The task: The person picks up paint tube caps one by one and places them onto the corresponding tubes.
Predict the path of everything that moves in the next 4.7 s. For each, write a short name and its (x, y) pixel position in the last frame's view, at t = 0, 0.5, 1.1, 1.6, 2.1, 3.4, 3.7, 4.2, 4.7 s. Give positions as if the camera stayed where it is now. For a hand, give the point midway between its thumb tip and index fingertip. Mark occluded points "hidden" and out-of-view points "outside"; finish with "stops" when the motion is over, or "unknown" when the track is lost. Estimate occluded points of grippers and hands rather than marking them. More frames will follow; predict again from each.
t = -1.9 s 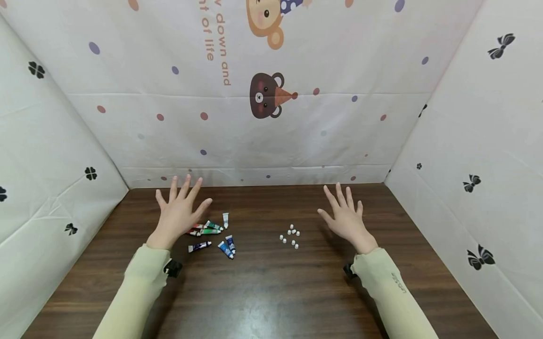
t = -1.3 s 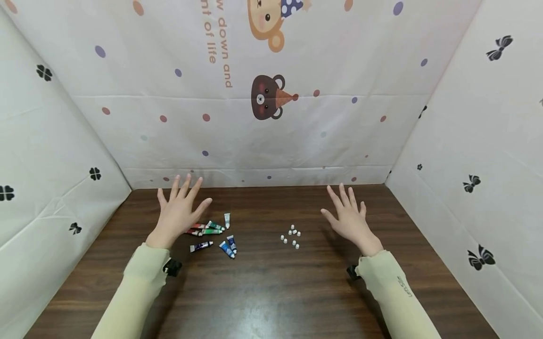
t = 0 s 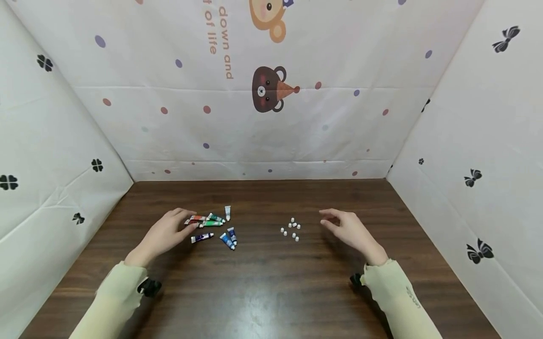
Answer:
purple paint tube: (202, 237) (202, 237) (202, 236) (203, 236) (205, 235) (206, 231) (207, 226) (210, 214) (217, 202)
small white cap: (299, 227) (299, 227) (299, 227) (299, 227) (299, 227) (298, 228) (298, 229) (298, 225) (300, 205)
left hand: (194, 221) (198, 230) (202, 239) (202, 239) (204, 240) (205, 234) (207, 230) (209, 218) (216, 205)
right hand: (322, 219) (322, 221) (321, 223) (315, 224) (305, 227) (300, 231) (299, 232) (300, 228) (301, 207)

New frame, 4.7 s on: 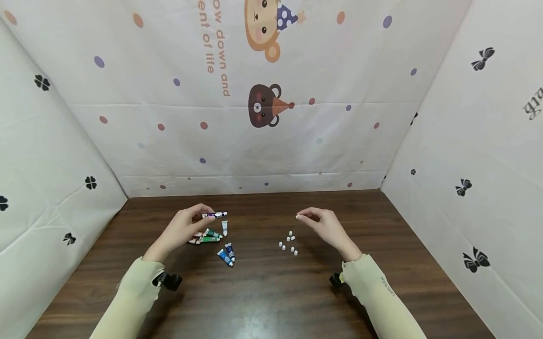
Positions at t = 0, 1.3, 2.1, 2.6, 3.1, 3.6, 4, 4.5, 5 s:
purple paint tube: (215, 216) (241, 217) (245, 229) (253, 225) (252, 227) (252, 227) (254, 229) stops
small white cap: (298, 217) (292, 209) (275, 225) (269, 224) (267, 227) (267, 228) (268, 230) stops
left hand: (213, 219) (240, 221) (244, 232) (252, 229) (252, 229) (252, 230) (255, 232) stops
right hand: (299, 218) (294, 212) (277, 228) (272, 227) (270, 229) (268, 231) (269, 235) stops

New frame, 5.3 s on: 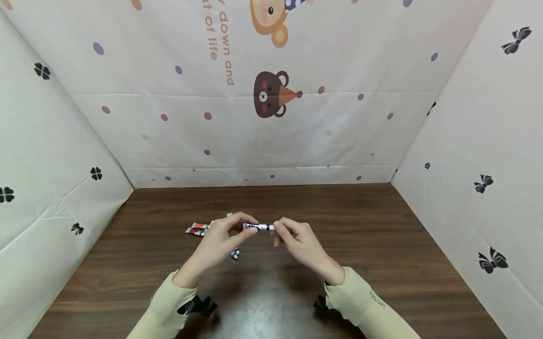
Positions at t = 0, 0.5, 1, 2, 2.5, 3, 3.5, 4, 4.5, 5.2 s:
purple paint tube: (259, 227) (257, 227) (256, 224) (257, 227) (261, 228) (260, 226) (261, 226) (259, 229) (262, 248) (263, 265)
small white cap: (273, 227) (272, 227) (270, 225) (272, 227) (275, 228) (273, 226) (274, 225) (270, 230) (274, 249) (274, 264)
left hand: (258, 230) (257, 229) (256, 228) (258, 229) (262, 231) (260, 228) (262, 228) (260, 233) (260, 251) (260, 269)
right hand: (274, 233) (272, 231) (272, 230) (272, 232) (275, 233) (275, 231) (274, 230) (272, 235) (275, 254) (277, 269)

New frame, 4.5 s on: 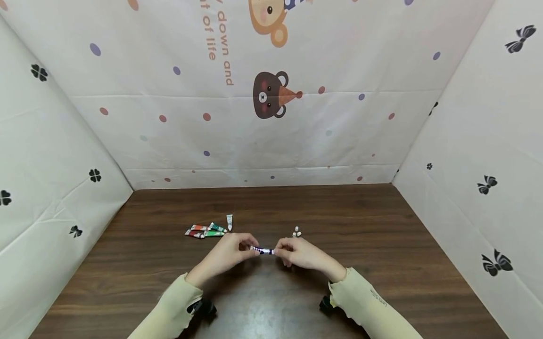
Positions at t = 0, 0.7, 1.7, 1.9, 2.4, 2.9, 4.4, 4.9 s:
purple paint tube: (262, 250) (263, 267) stops
small white cap: (274, 251) (274, 266) stops
left hand: (260, 253) (260, 272) (258, 269) (255, 263) (240, 236) (229, 231) (215, 236) (215, 238)
right hand: (276, 256) (277, 272) (280, 267) (282, 260) (291, 238) (296, 235) (306, 222) (307, 225)

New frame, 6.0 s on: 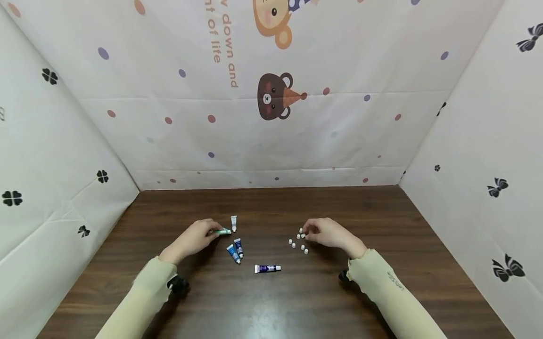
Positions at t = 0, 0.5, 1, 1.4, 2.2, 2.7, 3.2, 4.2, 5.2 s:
light green paint tube: (221, 233) (222, 233) (222, 232) (221, 226) (225, 217) (249, 220) (261, 226) stops
small white cap: (303, 235) (303, 236) (303, 235) (302, 232) (299, 217) (290, 217) (283, 224) (274, 229) (272, 226)
left hand: (221, 236) (222, 235) (222, 235) (220, 229) (226, 220) (247, 224) (259, 230) (261, 233) (257, 229)
right hand: (308, 237) (305, 238) (305, 240) (306, 235) (299, 219) (292, 219) (284, 226) (275, 233) (274, 226)

